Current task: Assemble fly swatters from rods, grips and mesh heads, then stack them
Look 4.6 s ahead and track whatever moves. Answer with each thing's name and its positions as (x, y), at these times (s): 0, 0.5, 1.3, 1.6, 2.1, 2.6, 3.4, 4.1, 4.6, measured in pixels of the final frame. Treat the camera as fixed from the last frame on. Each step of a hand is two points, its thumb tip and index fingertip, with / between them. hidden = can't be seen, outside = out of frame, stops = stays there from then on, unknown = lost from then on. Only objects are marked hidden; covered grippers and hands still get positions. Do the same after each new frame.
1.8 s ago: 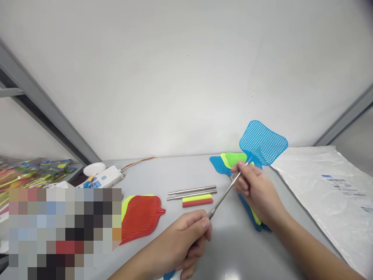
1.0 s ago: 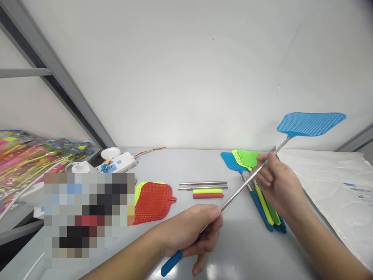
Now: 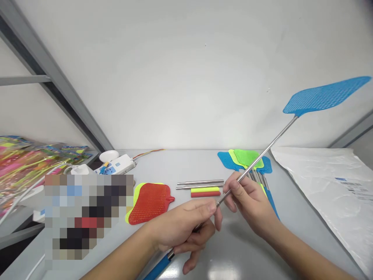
blue telescopic fly swatter: (262, 155) (268, 158) (286, 147) (297, 150) (284, 149) (283, 153) (286, 154) (285, 170) (284, 167)
left hand: (214, 201)/(218, 224) (213, 206)/(207, 228) (209, 199)/(199, 220) (205, 196)/(200, 213) (208, 195)/(202, 211) (194, 173)/(206, 195) (196, 184)/(189, 202) (191, 178)/(185, 195) (177, 170)/(174, 187)
right hand: (231, 179)/(225, 193) (273, 148)/(262, 156) (271, 149)/(262, 159) (295, 140)/(286, 150) (250, 163)/(239, 172) (243, 165)/(236, 174) (270, 150)/(260, 161) (236, 175)/(224, 175) (283, 151)/(267, 147)

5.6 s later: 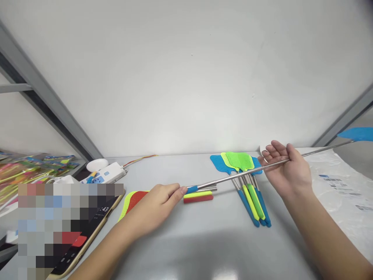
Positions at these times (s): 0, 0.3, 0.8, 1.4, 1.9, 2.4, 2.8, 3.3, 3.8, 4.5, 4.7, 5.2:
blue telescopic fly swatter: (277, 163) (280, 161) (294, 145) (234, 188) (238, 189) (225, 192) (225, 193) (220, 193) (217, 192) (203, 204) (207, 209) (208, 208)
left hand: (186, 190)/(175, 206) (201, 198)/(192, 211) (211, 198)/(196, 219) (209, 212)/(205, 242) (208, 211)/(203, 244) (204, 209)/(203, 240) (214, 218)/(206, 239) (210, 215)/(209, 240) (204, 214)/(203, 251) (199, 200)/(208, 220) (202, 205)/(213, 222) (205, 207)/(208, 228)
right hand: (287, 144)/(275, 142) (252, 153)/(237, 158) (246, 154)/(218, 159) (220, 181)/(199, 188) (253, 160)/(248, 164) (232, 172)/(236, 181) (232, 174)/(240, 184) (220, 190)/(222, 196) (223, 192)/(219, 193) (212, 196)/(214, 195) (223, 179)/(219, 182) (226, 179)/(228, 189)

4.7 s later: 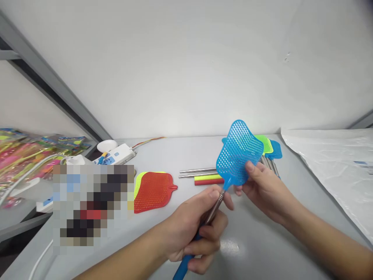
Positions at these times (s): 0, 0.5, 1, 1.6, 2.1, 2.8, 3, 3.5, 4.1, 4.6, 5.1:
blue telescopic fly swatter: (223, 194) (224, 193) (220, 199) (220, 197) (221, 198) (219, 199) (218, 200) (229, 191) (255, 180) (256, 175) (268, 168)
left hand: (216, 189)/(229, 208) (219, 192)/(223, 214) (220, 200)/(227, 216) (219, 195)/(221, 216) (218, 193)/(220, 216) (218, 198)/(216, 218) (217, 201)/(214, 219) (226, 200)/(223, 214) (259, 187)/(256, 198) (263, 174)/(261, 188) (276, 165)/(277, 180)
right hand: (243, 163)/(235, 165) (245, 162)/(247, 174) (236, 172)/(239, 180) (237, 173)/(240, 180) (239, 174)/(242, 179) (237, 174)/(240, 180) (237, 176)/(239, 181) (252, 163)/(254, 173) (280, 153)/(271, 158) (282, 144)/(275, 154) (296, 134)/(290, 149)

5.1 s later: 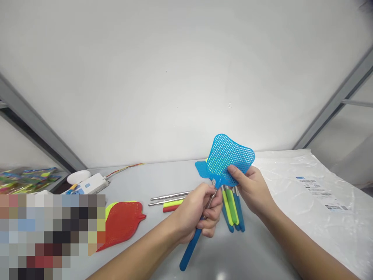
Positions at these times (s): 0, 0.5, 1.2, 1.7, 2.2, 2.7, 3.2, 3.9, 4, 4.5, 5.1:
blue telescopic fly swatter: (214, 194) (227, 175) (236, 181) (220, 188) (203, 189) stops
telescopic metal rod: (174, 195) (174, 195) (174, 195) (174, 195) (174, 195) (174, 195) (172, 193) (192, 195) (192, 197) (184, 208) (190, 197)
red handle grip: (173, 208) (173, 208) (173, 208) (173, 208) (173, 208) (173, 208) (173, 208) (173, 208) (173, 208) (173, 213) (174, 199)
left hand: (215, 191)/(213, 205) (220, 156)/(224, 180) (188, 231)/(189, 245) (191, 238)/(196, 243) (191, 229)/(193, 229) (183, 267)/(175, 267) (196, 239)/(188, 239) (197, 248)/(188, 234) (194, 241)/(186, 228) (193, 247)/(189, 236) (186, 224)/(177, 237)
right hand: (228, 166)/(229, 177) (236, 167)/(220, 167) (251, 201)/(249, 190) (241, 198)/(242, 188) (234, 201)/(238, 197) (189, 190)/(190, 188) (176, 193)/(176, 195) (195, 199)/(193, 196) (195, 200)/(191, 199) (184, 209)/(183, 212) (182, 201)/(186, 204)

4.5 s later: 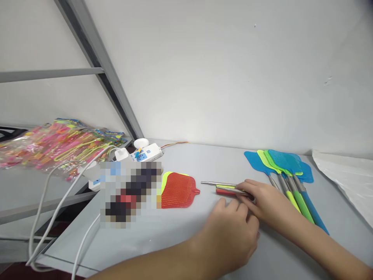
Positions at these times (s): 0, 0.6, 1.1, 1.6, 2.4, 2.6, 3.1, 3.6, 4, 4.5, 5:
telescopic metal rod: (238, 191) (259, 182) (290, 176) (317, 174) (294, 189) (289, 194) (277, 203) hidden hidden hidden (309, 190)
red handle grip: (232, 194) (248, 180) (243, 201) (251, 218) (251, 218) (252, 217) (259, 219) (272, 222) (262, 219) (260, 205) (283, 210)
left hand: (257, 234)/(250, 222) (257, 209)/(243, 219) (248, 199)/(247, 203) (258, 223)/(260, 227) (259, 219)/(257, 232) (258, 220)/(254, 232) (260, 223)/(266, 237) (265, 218)/(252, 223) (258, 222)/(242, 234) (252, 209)/(241, 223) (263, 229)/(249, 233)
right hand: (241, 193)/(237, 195) (251, 184)/(252, 188) (268, 173)/(263, 178) (289, 162)/(287, 188) (276, 160)/(275, 189) (262, 168)/(274, 208) (248, 184)/(259, 218) (366, 161)/outside (327, 130)/(323, 166) (320, 133)/(309, 164) (325, 146)/(328, 163)

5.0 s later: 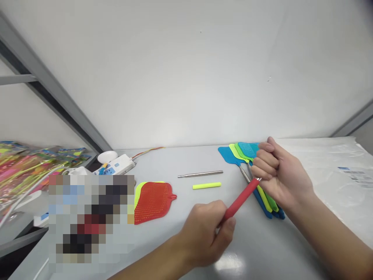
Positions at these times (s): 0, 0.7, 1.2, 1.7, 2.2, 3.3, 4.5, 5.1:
telescopic metal rod: (261, 177) (236, 187) (208, 192) (203, 198) (205, 199) hidden (216, 192) (212, 196)
red handle grip: (239, 201) (224, 243) (196, 265) hidden hidden hidden (187, 241) (191, 234)
red mesh swatter head: (154, 201) (154, 201) (154, 201) (151, 207) (212, 148) (224, 161) (240, 151) (235, 158)
left hand: (232, 222)/(220, 230) (232, 205)/(238, 229) (205, 189)/(213, 217) (197, 197)/(212, 222) (205, 202)/(214, 207) (219, 195)/(220, 219) (220, 190)/(220, 211) (216, 188)/(226, 202)
right hand: (269, 137)/(271, 152) (233, 159)/(231, 177) (206, 156)/(199, 168) (159, 202)/(170, 191) (222, 152)/(228, 164) (228, 175)/(227, 183) (237, 169)/(251, 197) (229, 170)/(235, 192)

